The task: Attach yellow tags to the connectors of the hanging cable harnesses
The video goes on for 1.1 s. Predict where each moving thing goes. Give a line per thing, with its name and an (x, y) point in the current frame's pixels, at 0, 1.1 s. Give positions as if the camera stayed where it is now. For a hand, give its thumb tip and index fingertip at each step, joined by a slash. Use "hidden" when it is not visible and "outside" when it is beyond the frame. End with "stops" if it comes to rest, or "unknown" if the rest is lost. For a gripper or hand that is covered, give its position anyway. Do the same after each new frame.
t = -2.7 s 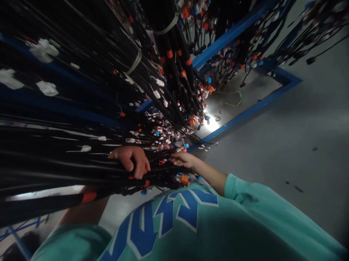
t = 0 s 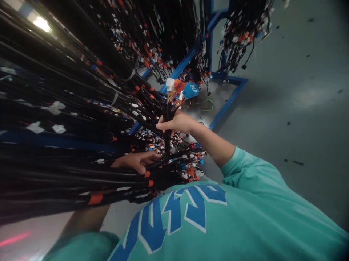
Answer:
large black cable harness bundle: (87, 180) (122, 168)
left hand: (145, 171)/(161, 158) (168, 149)/(170, 151)
right hand: (156, 127)/(159, 128) (199, 147)/(189, 149)

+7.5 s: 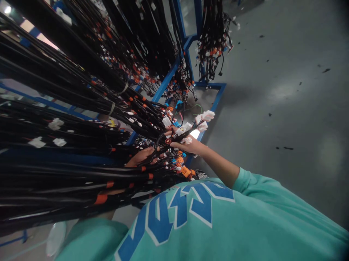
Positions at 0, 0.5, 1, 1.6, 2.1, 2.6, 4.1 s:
large black cable harness bundle: (90, 185) (93, 184) (69, 197) (72, 224) (75, 220) (69, 220) (92, 189)
left hand: (157, 148)/(160, 150) (156, 148)/(158, 149) (158, 165)/(160, 169) (151, 172)/(152, 173) (152, 177)/(152, 170) (145, 180)/(150, 176) (146, 154)/(150, 159)
right hand: (170, 144)/(163, 133) (168, 140)/(163, 131) (190, 174)/(194, 176) (166, 151)/(168, 154) (141, 154)/(141, 154) (138, 160)/(140, 157) (156, 178)/(148, 176)

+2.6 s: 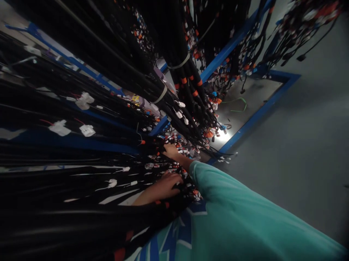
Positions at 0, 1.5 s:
large black cable harness bundle: (93, 225) (124, 213)
left hand: (177, 192)/(183, 187) (184, 159)/(187, 167)
right hand: (163, 153)/(164, 149) (223, 232)/(205, 219)

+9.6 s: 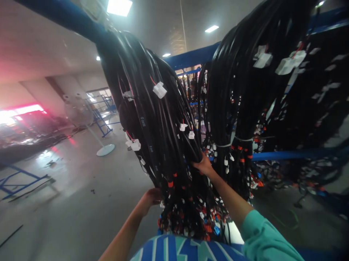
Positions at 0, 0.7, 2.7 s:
large black cable harness bundle: (153, 130) (147, 123) (154, 133)
slim black cable harness bundle: (187, 139) (196, 140) (192, 142)
right hand: (190, 162)/(194, 153) (201, 170)/(204, 159) (195, 171)/(196, 163)

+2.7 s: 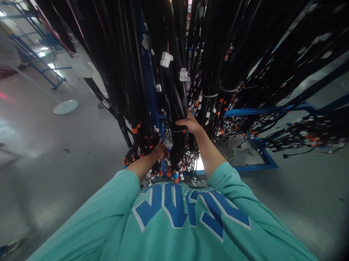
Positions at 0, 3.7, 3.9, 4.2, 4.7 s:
large black cable harness bundle: (123, 73) (145, 53) (104, 41) stops
slim black cable harness bundle: (174, 91) hidden (182, 89) (179, 81) (173, 95)
left hand: (168, 156)/(170, 154) (116, 76)/(118, 73) (97, 85)/(96, 83) (86, 133)/(100, 136) (171, 106)/(167, 90)

